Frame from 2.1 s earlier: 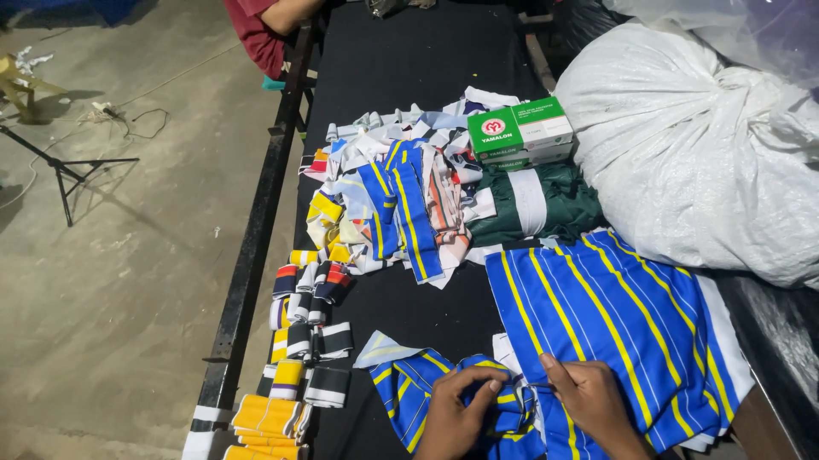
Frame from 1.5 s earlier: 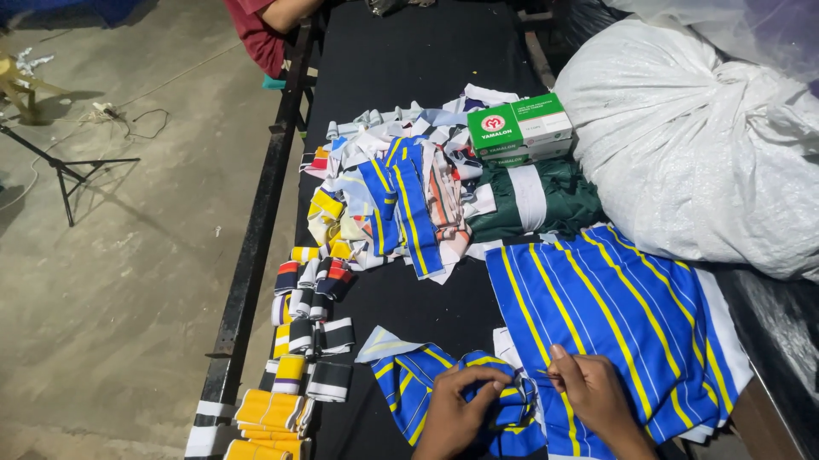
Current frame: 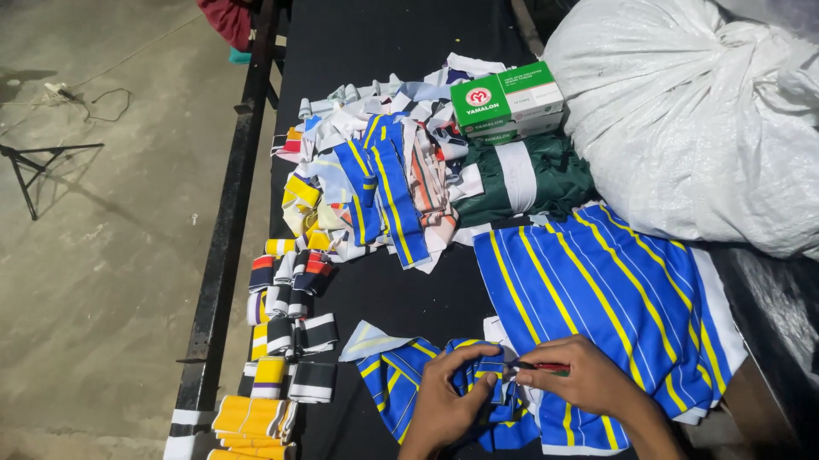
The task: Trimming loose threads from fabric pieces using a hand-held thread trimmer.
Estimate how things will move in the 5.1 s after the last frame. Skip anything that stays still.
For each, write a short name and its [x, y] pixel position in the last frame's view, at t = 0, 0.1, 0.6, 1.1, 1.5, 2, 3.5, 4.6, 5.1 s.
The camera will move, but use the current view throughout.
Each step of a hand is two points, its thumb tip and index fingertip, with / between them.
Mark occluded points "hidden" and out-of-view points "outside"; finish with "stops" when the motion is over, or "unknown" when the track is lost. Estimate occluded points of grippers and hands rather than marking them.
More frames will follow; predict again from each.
left hand: [497, 375]/[500, 354] [501, 376]/[501, 355] [509, 378]/[505, 355] [510, 378]/[506, 356] [509, 377]/[510, 366] [508, 376]/[509, 364] [515, 382]/[513, 364] [510, 382]/[513, 365] [505, 376]/[508, 366]
right hand: [517, 379]/[511, 370] [518, 378]/[512, 370] [517, 377]/[515, 380] stops

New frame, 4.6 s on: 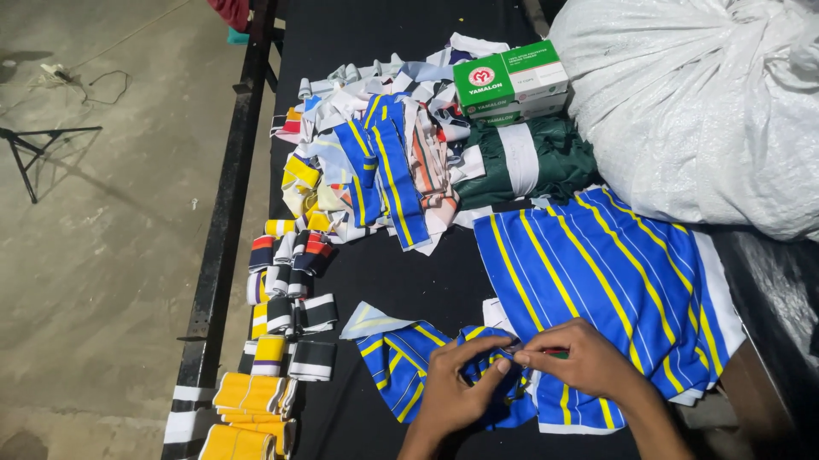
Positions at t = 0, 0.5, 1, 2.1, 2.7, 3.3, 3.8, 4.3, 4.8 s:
thread trimmer: [541, 351] [541, 350] [542, 352] [547, 356] [547, 356] [549, 356] [548, 355] [540, 341] [541, 333]
left hand: [509, 360]/[512, 344] [503, 354]/[506, 346] [508, 362]/[506, 347] [510, 373]/[516, 358] [513, 377]/[520, 357] [514, 377]/[521, 356] [509, 369]/[510, 350] [513, 370]/[492, 358] [505, 360]/[494, 323]
right hand: [517, 360]/[520, 367] [517, 363]/[515, 364] [518, 361]/[520, 368] [518, 367]/[522, 378] [520, 367]/[529, 381] [519, 369]/[521, 379] [521, 368]/[529, 377] [514, 366]/[503, 341] [521, 344]/[516, 343]

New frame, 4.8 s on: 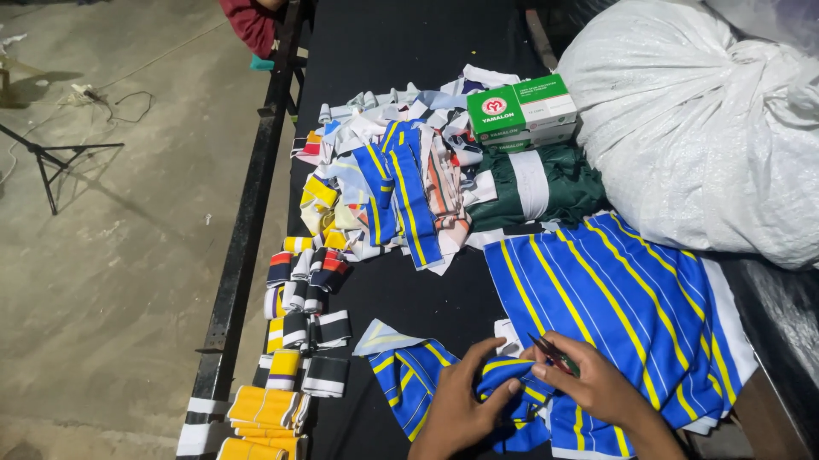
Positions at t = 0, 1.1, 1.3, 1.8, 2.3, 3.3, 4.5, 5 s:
thread trimmer: [552, 354] [556, 348] [556, 351] [554, 348] [557, 342] [560, 354] [553, 371] [557, 371]
left hand: [517, 379]/[506, 342] [503, 373]/[516, 376] [487, 377]/[518, 375] [511, 369]/[519, 358] [511, 368]/[512, 354] [511, 370]/[514, 363] [511, 370]/[515, 357] [516, 373]/[517, 356]
right hand: [532, 364]/[526, 363] [531, 358]/[537, 358] [530, 357]/[531, 350] [530, 356]/[518, 338] [533, 351]/[523, 332] [538, 363]/[522, 346] [535, 375]/[520, 364] [535, 374]/[522, 366]

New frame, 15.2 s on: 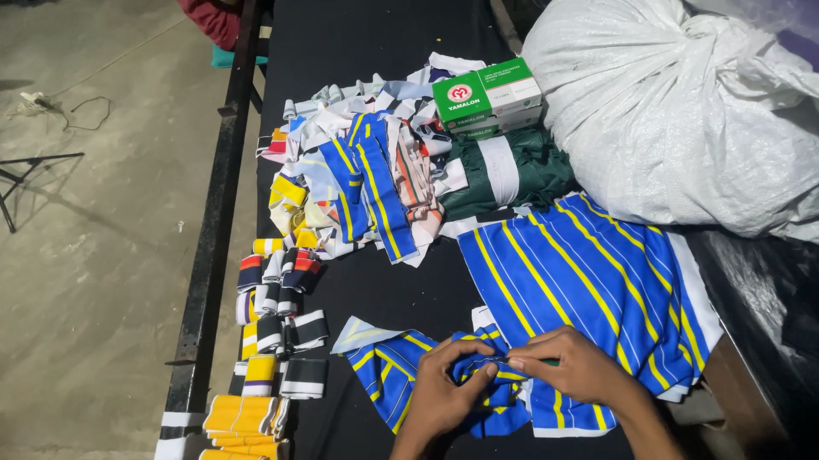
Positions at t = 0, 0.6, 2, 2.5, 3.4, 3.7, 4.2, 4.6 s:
thread trimmer: [530, 360] [530, 361] [530, 366] [529, 365] [528, 355] [539, 349] [538, 340] [542, 335]
left hand: [496, 363]/[495, 353] [497, 364]/[495, 354] [496, 375]/[499, 359] [493, 374]/[499, 359] [488, 379]/[494, 361] [475, 363]/[462, 361] [465, 366]/[488, 380] [483, 375]/[496, 380]
right hand: [511, 367]/[501, 361] [513, 368]/[502, 359] [511, 374]/[500, 370] [514, 373]/[503, 369] [508, 370]/[505, 363] [520, 363]/[517, 363] [520, 352]/[514, 350] [520, 343]/[513, 342]

